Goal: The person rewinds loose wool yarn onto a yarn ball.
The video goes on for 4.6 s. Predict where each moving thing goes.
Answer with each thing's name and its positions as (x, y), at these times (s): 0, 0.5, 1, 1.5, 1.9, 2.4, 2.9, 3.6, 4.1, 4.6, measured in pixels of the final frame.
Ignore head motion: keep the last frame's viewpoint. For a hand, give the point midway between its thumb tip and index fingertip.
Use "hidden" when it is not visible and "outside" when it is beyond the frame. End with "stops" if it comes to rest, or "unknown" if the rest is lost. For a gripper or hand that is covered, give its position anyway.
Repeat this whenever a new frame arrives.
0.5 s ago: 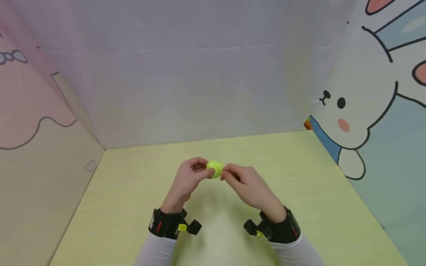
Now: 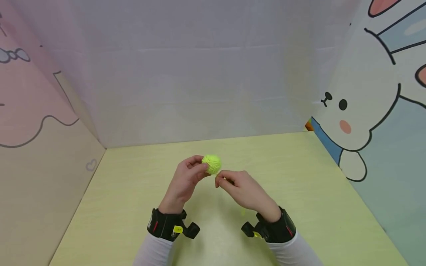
neon yellow yarn ball: (212, 165) (217, 181) (213, 172) (208, 166) (218, 185) (213, 172) (207, 163) (218, 174) (221, 184) (213, 164)
left hand: (208, 164) (213, 180) (210, 173) (205, 165) (214, 183) (211, 172) (203, 162) (213, 173) (217, 183) (208, 165)
right hand: (217, 183) (221, 177) (220, 181) (215, 185) (221, 177) (220, 181) (215, 189) (218, 182) (225, 176) (217, 185)

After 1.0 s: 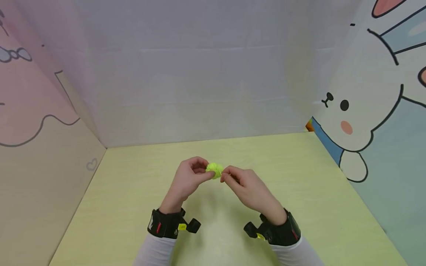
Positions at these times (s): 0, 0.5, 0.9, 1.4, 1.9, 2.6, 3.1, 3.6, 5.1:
neon yellow yarn ball: (214, 171) (210, 164) (219, 183) (214, 170) (208, 161) (219, 173) (222, 183) (214, 162) (213, 159)
left hand: (212, 171) (206, 163) (215, 181) (212, 170) (205, 160) (214, 171) (218, 181) (209, 163) (208, 159)
right hand: (221, 179) (216, 183) (222, 176) (221, 179) (216, 187) (219, 181) (227, 174) (219, 183) (217, 181)

